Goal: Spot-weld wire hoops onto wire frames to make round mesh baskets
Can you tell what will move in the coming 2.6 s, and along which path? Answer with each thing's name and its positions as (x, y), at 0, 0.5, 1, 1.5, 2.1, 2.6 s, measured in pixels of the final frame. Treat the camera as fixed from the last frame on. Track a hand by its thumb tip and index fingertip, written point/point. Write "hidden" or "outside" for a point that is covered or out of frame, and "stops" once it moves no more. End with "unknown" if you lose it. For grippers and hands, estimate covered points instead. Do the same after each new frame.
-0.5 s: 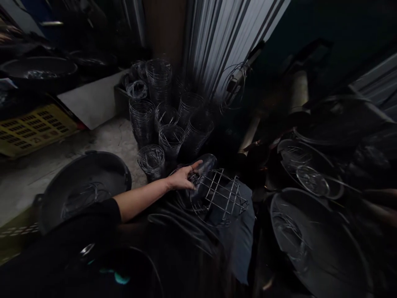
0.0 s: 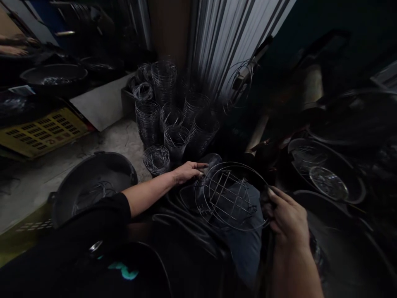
round wire hoop: (238, 196) (255, 185) (240, 194) (230, 199) (230, 199) (236, 201)
left hand: (202, 176)/(210, 167) (202, 181)/(212, 171) (205, 177)/(211, 172) (216, 171)/(219, 163) (212, 172)/(221, 161) (213, 171)/(223, 159)
right hand: (266, 189)/(269, 186) (283, 188)/(294, 182) unknown

